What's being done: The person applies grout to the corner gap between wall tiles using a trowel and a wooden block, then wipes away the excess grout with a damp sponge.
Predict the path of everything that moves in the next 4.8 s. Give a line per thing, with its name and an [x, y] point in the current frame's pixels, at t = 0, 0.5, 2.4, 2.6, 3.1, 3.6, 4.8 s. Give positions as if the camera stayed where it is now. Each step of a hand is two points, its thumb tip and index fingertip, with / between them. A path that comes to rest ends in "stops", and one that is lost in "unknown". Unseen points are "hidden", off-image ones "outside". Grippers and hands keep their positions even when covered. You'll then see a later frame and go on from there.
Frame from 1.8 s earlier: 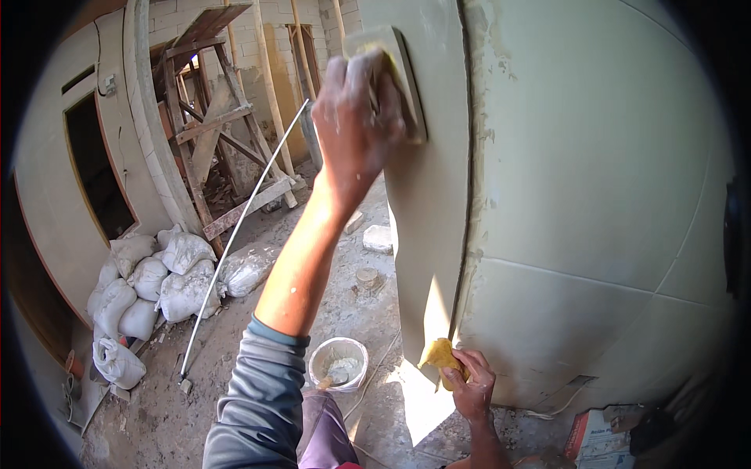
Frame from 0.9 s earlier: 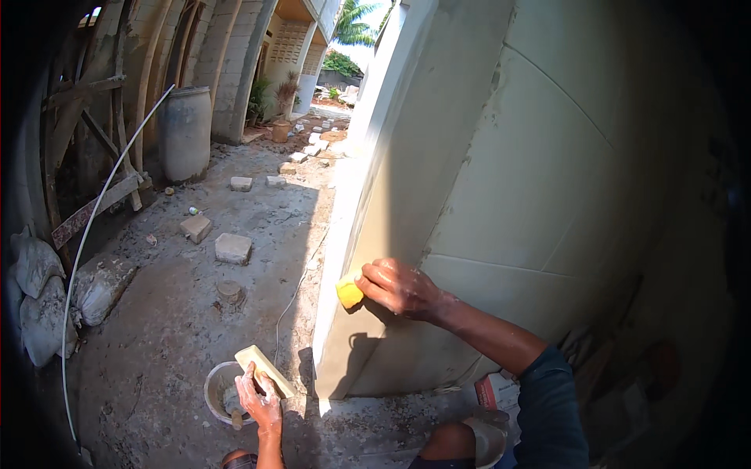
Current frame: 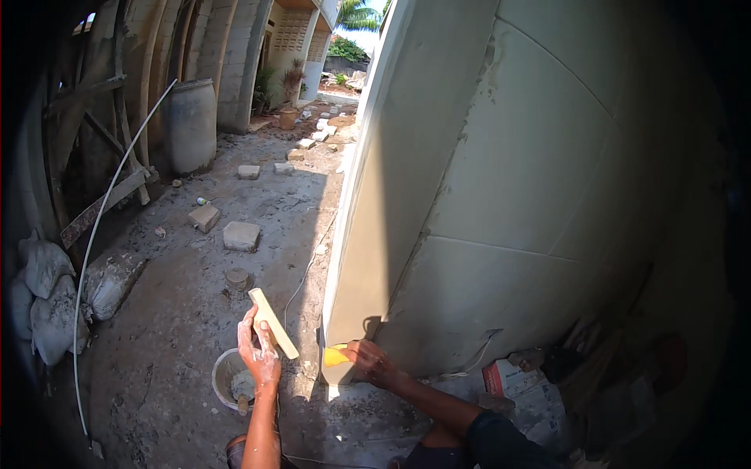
rectangular wooden plastering float: [273, 324] [369, 96] [253, 350] [247, 355] [245, 348] [233, 354] [313, 358]
yellow sponge: [337, 355] [375, 371] [367, 192] [349, 298] [314, 235] [321, 367] [446, 359]
left hand: [263, 316]/[255, 304] [366, 78]/[368, 65] [247, 344]/[243, 331] [236, 351]/[231, 337] [235, 347]/[229, 333] [223, 351]/[215, 337] [308, 355]/[310, 345]
right hand: [355, 357]/[344, 347] [391, 371]/[383, 362] [330, 210]/[331, 205] [321, 309]/[324, 307] [322, 244]/[318, 240] [299, 372]/[301, 370] [453, 364]/[453, 351]

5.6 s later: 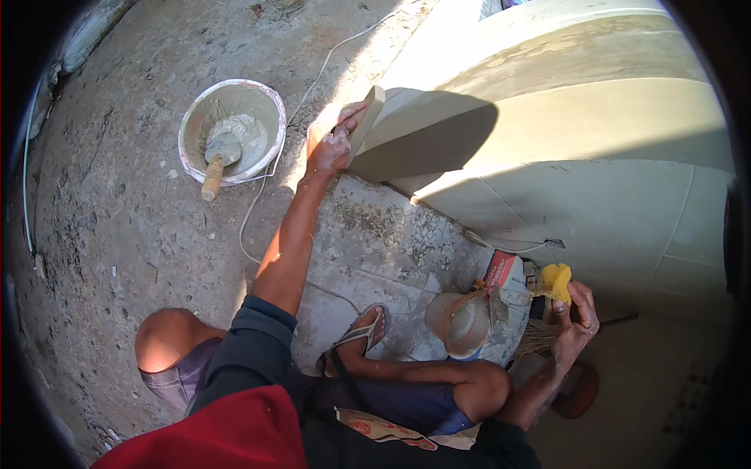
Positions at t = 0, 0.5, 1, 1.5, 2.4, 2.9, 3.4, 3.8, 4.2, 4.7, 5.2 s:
rectangular wooden plastering float: [364, 124] [428, 113] [403, 106] [322, 119] [331, 83] [373, 130] [365, 130] [364, 125] [368, 130] [407, 123] [363, 129]
yellow sponge: [556, 284] [560, 284] [607, 239] [407, 133] [462, 121] [420, 201] [614, 194] [554, 254] [530, 250] [537, 267] [545, 269]
left hand: [359, 128]/[376, 107] [381, 127]/[407, 106] [386, 106]/[402, 92] [315, 113]/[322, 85] [326, 74]/[329, 56] [359, 130]/[377, 114] [367, 132]/[370, 112] [363, 120]/[381, 103] [361, 133]/[385, 115] [371, 130]/[396, 116] [356, 135]/[377, 115]
right hand: [555, 298]/[568, 281] [562, 295]/[573, 278] [604, 252]/[623, 240] [420, 151]/[421, 140] [471, 150]/[473, 130] [447, 218]/[437, 195] [624, 235]/[650, 208] [560, 273]/[572, 259] [533, 267]/[546, 255] [536, 280]/[549, 270] [543, 286]/[555, 274]

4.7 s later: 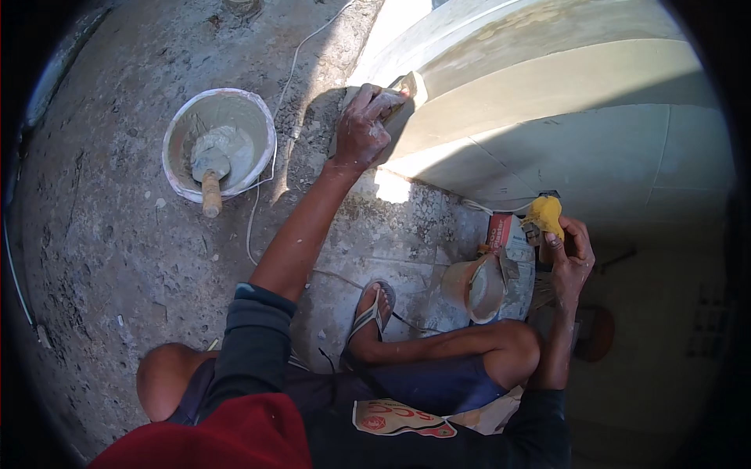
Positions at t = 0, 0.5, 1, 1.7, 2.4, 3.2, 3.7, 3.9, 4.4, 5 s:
rectangular wooden plastering float: [400, 103] [356, 116] [413, 105] [326, 146] [338, 147] [303, 112] [263, 75] [296, 75] [335, 136] [358, 59]
yellow sponge: [547, 216] [554, 217] [552, 225] [555, 237] [550, 242] [322, 130] [329, 147] [378, 112] [590, 144] [512, 231]
left hand: [365, 116]/[389, 98] [349, 123]/[368, 100] [375, 113]/[401, 93] [320, 138]/[323, 125] [332, 133]/[336, 123] [203, 149]/[207, 134] [202, 78]/[210, 60] [267, 53]/[274, 38] [328, 125]/[330, 116] [340, 52]/[349, 28]
right hand: [549, 228]/[558, 216] [556, 232]/[564, 219] [556, 236]/[562, 222] [559, 248]/[565, 234] [553, 256]/[559, 240] [325, 117]/[321, 113] [329, 134]/[328, 133] [375, 88]/[378, 83] [621, 175]/[617, 140] [525, 242]/[525, 222]

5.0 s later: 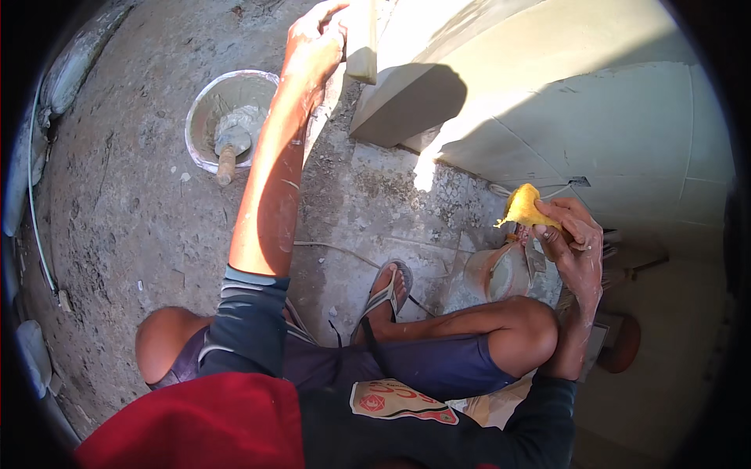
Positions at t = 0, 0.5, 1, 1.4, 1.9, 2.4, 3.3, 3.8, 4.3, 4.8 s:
rectangular wooden plastering float: [360, 33] [377, 138] [504, 17] [353, 148] [553, 54] outside [404, 76] [337, 43] [339, 63] [358, 105]
yellow sponge: [527, 208] [523, 240] [527, 220] [523, 229] [511, 212] [492, 192] [514, 176] [584, 43] [372, 128] [435, 176]
left hand: [341, 27]/[349, 5] [367, 137]/[353, 136] [497, 44]/[459, 0] [352, 146]/[345, 138] [540, 66]/[528, 42] outside [380, 78]/[393, 55] [326, 53]/[322, 34] [325, 68]/[323, 48] [347, 101]/[352, 83]
right hand: [541, 222]/[542, 199] [540, 258]/[541, 230] [542, 237]/[549, 210] [538, 246]/[543, 219] [528, 230]/[528, 203] [511, 208]/[507, 183] [529, 196]/[533, 162] [587, 76]/[601, 53] [392, 137]/[388, 125] [456, 189]/[449, 172]

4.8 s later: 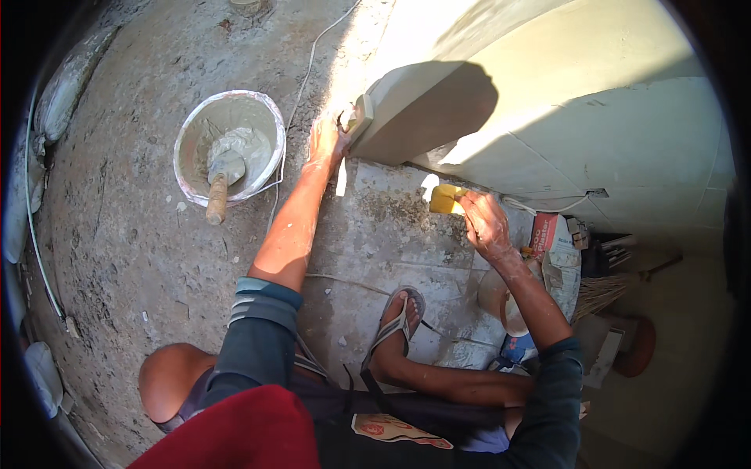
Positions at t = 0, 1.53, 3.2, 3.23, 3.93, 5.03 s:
rectangular wooden plastering float: [358, 122] [346, 120] [231, 144] [230, 149] [240, 180] [278, 156]
yellow sponge: [446, 199] [492, 266] hidden hidden [383, 207] [576, 47]
left hand: [345, 119]/[350, 98] [336, 110]/[342, 97] [198, 120]/[225, 88] [196, 131]/[222, 108] [210, 170]/[237, 151] [255, 149]/[270, 128]
right hand: [469, 212]/[462, 194] [504, 274]/[505, 261] unknown

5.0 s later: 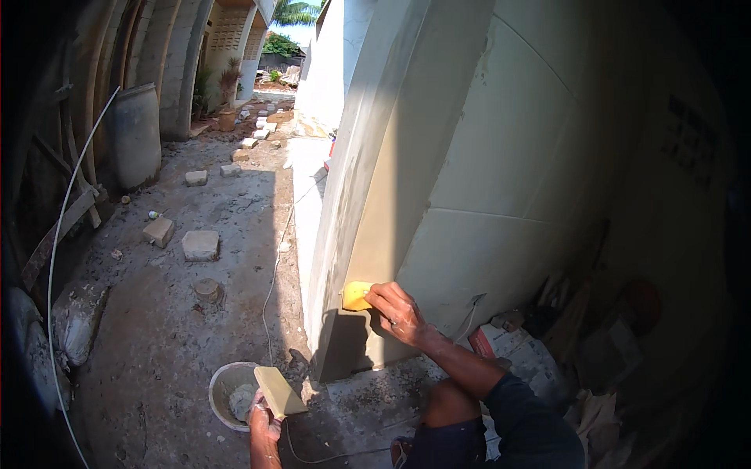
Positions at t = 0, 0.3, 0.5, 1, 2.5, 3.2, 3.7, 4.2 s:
rectangular wooden plastering float: [279, 393] [285, 290] [349, 88] [313, 222] [175, 210] outside outside [415, 211]
yellow sponge: [358, 295] [371, 323] [402, 285] outside hidden [444, 77] [551, 195] [581, 267]
left hand: [266, 392]/[269, 380] [276, 288]/[271, 268] [350, 71]/[341, 49] [307, 222]/[303, 203] [148, 210]/[181, 140] outside outside [414, 208]/[383, 202]
right hand: [383, 306]/[369, 291] [392, 323]/[383, 309] [424, 285]/[418, 271] outside unknown

